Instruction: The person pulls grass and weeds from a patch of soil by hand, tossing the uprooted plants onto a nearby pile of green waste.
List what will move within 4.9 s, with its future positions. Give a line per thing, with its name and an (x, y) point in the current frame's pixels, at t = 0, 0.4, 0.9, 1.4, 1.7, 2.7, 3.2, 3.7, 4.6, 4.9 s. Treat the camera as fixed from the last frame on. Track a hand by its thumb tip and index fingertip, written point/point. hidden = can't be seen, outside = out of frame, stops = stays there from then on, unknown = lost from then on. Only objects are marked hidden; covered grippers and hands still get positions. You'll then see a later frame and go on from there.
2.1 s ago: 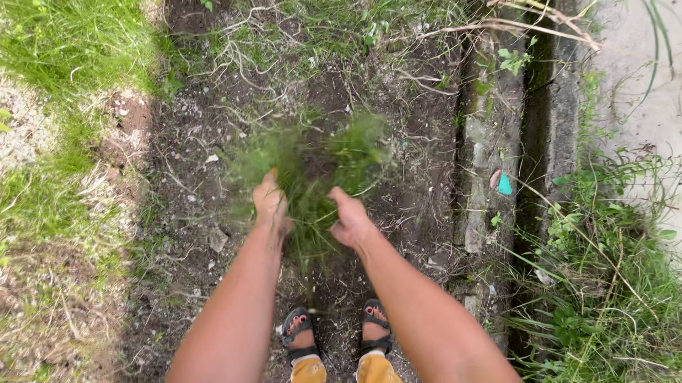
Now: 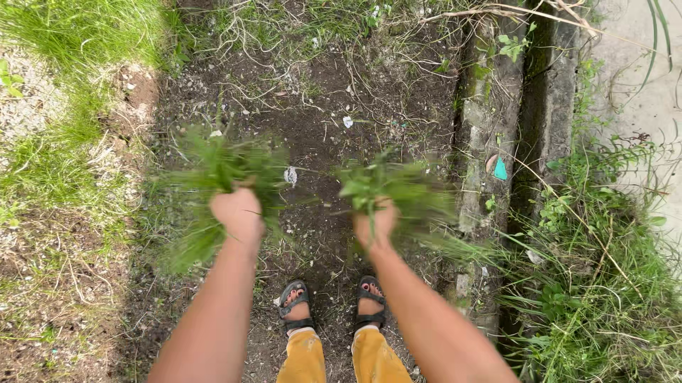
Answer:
clump of green grass: (222, 191) (248, 178) (291, 186) (204, 192) (262, 194) (90, 159) (264, 253) (117, 313) (380, 360) (531, 370)
clump of grass and leafy weeds: (396, 200) (403, 203) (357, 190) (428, 201) (373, 193) (535, 142) (408, 202) (422, 257) (406, 341) (597, 380)
left hand: (243, 188)/(242, 183) (238, 179)/(234, 173) (286, 193)/(280, 185) (245, 195)/(240, 189) (254, 197)/(249, 186) (13, 216)/(16, 188) (229, 316)/(210, 306) outside outside outside
right hand: (362, 206)/(365, 202) (399, 212)/(402, 208) (337, 210)/(351, 193) (390, 199)/(400, 205) (364, 206)/(364, 201) (635, 154)/(655, 152) (471, 272)/(470, 251) (417, 362)/(427, 351) outside outside

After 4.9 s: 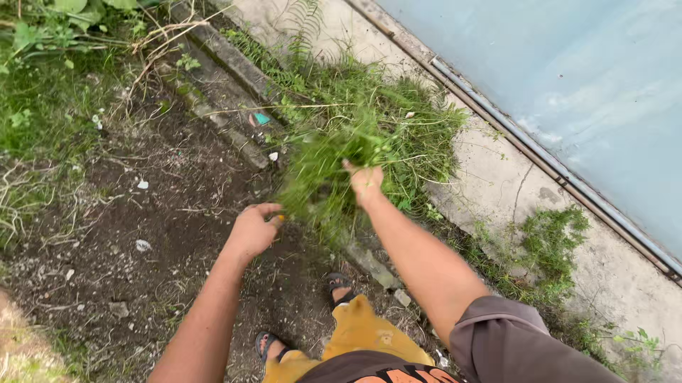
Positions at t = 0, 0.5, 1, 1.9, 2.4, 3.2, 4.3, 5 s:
clump of green grass: (318, 186) (406, 114) (406, 114) hidden hidden hidden hidden hidden
clump of grass and leafy weeds: (343, 157) (413, 102) (413, 102) hidden hidden hidden hidden hidden
left hand: (279, 222)/(277, 208) (321, 209)/(316, 200) (304, 216)/(299, 209) (67, 343)/(35, 348) outside/(12, 330) (3, 205)/(11, 219) outside (25, 73)/(24, 78)
right hand: (354, 158)/(366, 163) (353, 175)/(353, 173) (348, 192)/(347, 191) (163, 252)/(168, 245) (93, 246)/(98, 233) (73, 168)/(80, 163) (30, 132)/(44, 127) (87, 68)/(95, 63)

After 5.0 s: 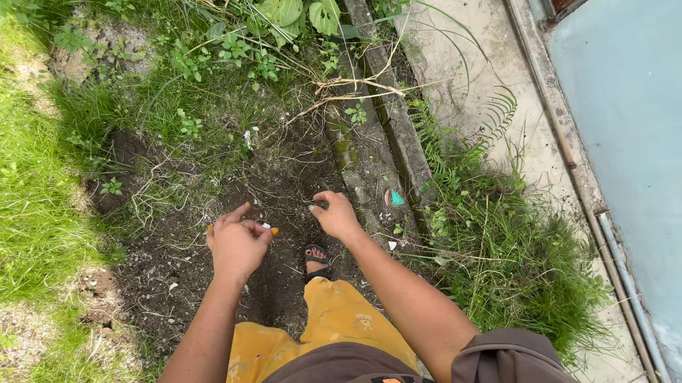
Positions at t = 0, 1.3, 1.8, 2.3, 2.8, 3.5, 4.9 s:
left hand: (269, 233)/(263, 228) (255, 223)/(248, 213) (180, 282)/(167, 275) (100, 297)/(85, 287) outside outside outside
right hand: (313, 210)/(318, 198) (317, 206)/(319, 196) (240, 227)/(242, 216) (139, 234)/(145, 220) outside outside outside

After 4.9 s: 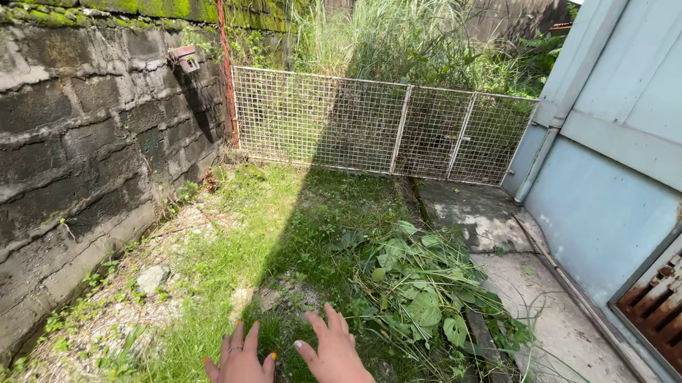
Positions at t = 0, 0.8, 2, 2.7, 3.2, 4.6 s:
left hand: (269, 365)/(252, 328) outside outside outside outside outside
right hand: (300, 346)/(310, 314) outside outside outside outside outside

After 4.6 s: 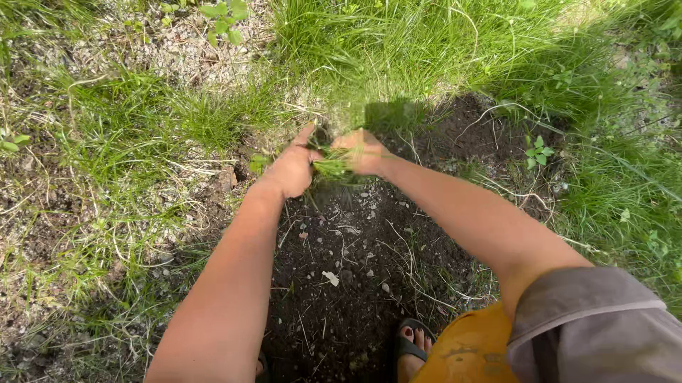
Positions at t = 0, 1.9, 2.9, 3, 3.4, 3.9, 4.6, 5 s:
bunch of thin grass tufts: (330, 157) (169, 99) (234, 108) (232, 111) (98, 71) (127, 121) (160, 106) (205, 107)
left hand: (300, 170)/(329, 157) (132, 92)/(130, 72) (213, 125)/(234, 105) (209, 132)/(222, 118) (75, 91)/(85, 83) (95, 147)/(93, 141) (132, 99)/(143, 95) (171, 103)/(177, 96)
right hand: (344, 158)/(343, 157) (270, 119)/(262, 105) (252, 127)/(256, 124) (253, 125)/(251, 120) (244, 117)/(253, 118) (225, 152)/(197, 135) (296, 136)/(298, 131) (329, 104)/(336, 104)

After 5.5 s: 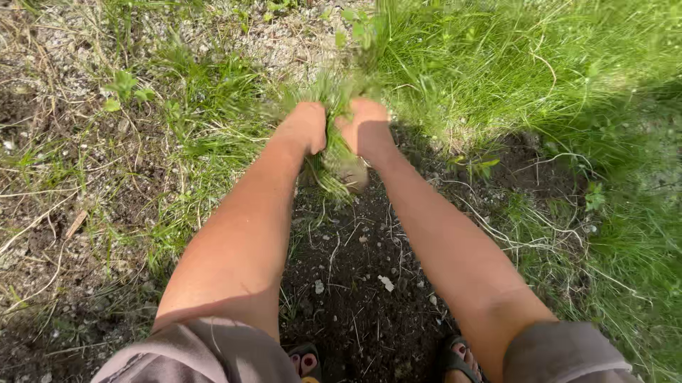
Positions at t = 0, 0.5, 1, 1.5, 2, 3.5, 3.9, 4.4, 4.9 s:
bunch of thin grass tufts: (330, 128) (323, 127) (317, 124) (335, 115) (334, 121) (353, 126) (379, 117) (354, 154) (427, 45)
grass clump with soil-covered roots: (410, 90) (410, 90) (417, 51) (420, 74) (428, 102) (424, 147) (460, 118) (412, 162) (495, 64)
left hand: (313, 136)/(313, 125) (303, 129)/(306, 121) (294, 132)/(291, 129) (307, 122)/(309, 118) (309, 121)/(309, 118) (376, 168)/(355, 142) (369, 107)/(371, 102) (347, 178)/(350, 170) (402, 76)/(417, 54)
right hand: (343, 121)/(352, 119) (346, 101)/(347, 94) (400, 83)/(400, 71) (418, 113)/(421, 109) (402, 164)/(389, 144) (423, 186)/(422, 180) (478, 125)/(485, 119) (410, 175)/(407, 170) (469, 110)/(478, 85)

